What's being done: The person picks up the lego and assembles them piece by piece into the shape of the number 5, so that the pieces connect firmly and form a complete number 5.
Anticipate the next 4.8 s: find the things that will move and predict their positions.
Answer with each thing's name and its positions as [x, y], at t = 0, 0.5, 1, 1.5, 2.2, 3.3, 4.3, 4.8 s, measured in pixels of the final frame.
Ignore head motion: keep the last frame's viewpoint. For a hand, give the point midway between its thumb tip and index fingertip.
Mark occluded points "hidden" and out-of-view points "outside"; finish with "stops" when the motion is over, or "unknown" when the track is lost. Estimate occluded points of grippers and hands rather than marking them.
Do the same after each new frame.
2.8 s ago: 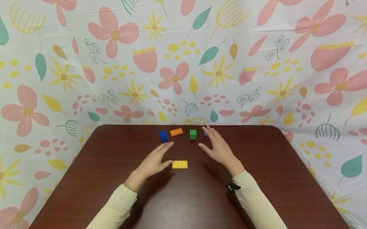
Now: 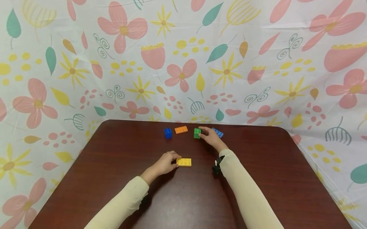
green square lego brick: [197, 133] [197, 134] [197, 134] [196, 132] [196, 140] [189, 155] stops
right hand: [205, 131] [205, 131] [205, 131] [205, 129] [205, 138] [198, 153] [196, 156] [195, 156]

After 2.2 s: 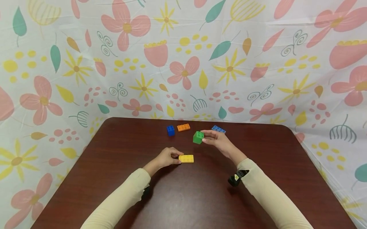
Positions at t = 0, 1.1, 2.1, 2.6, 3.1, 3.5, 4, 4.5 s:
green square lego brick: [198, 137] [192, 153] [191, 155] stops
right hand: [208, 135] [200, 151] [198, 154] stops

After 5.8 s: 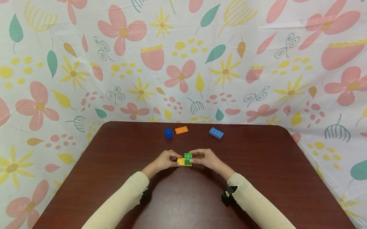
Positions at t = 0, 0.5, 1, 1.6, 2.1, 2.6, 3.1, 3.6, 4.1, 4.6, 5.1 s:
right hand: [196, 157] [196, 156] [196, 157] [204, 148] [217, 134] [226, 131] [226, 132] [226, 133] [227, 134] [226, 134] [220, 133]

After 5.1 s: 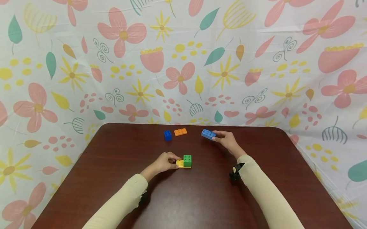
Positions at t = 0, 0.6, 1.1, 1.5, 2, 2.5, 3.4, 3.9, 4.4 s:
light blue rectangular lego brick: [209, 135] [200, 135] [193, 141] [188, 146] [184, 151] [184, 155] stops
left hand: [186, 164] [186, 164] [186, 164] [186, 164] [186, 164] [185, 164] [184, 162] [185, 153] [179, 148]
right hand: [219, 134] [210, 136] [204, 141] [199, 146] [196, 151] [195, 154] stops

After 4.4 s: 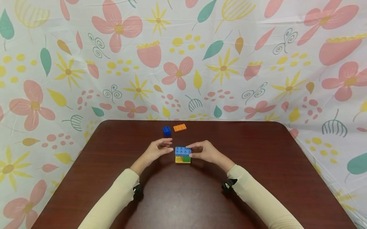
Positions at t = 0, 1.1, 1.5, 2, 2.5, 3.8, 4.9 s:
dark blue square lego brick: [167, 132] [167, 132] [167, 132] [167, 132] [167, 131] [167, 131] [174, 138]
left hand: [178, 144] [172, 130] [170, 128] [170, 128] [173, 129] [172, 130] [179, 137]

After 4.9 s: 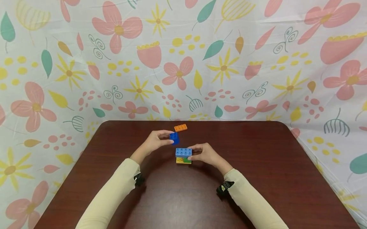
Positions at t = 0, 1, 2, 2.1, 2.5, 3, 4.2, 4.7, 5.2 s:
dark blue square lego brick: [174, 139] [178, 147] stops
left hand: [180, 137] [184, 146] [186, 147] [186, 147] [184, 147] [186, 148] [186, 149] [184, 153] [184, 152]

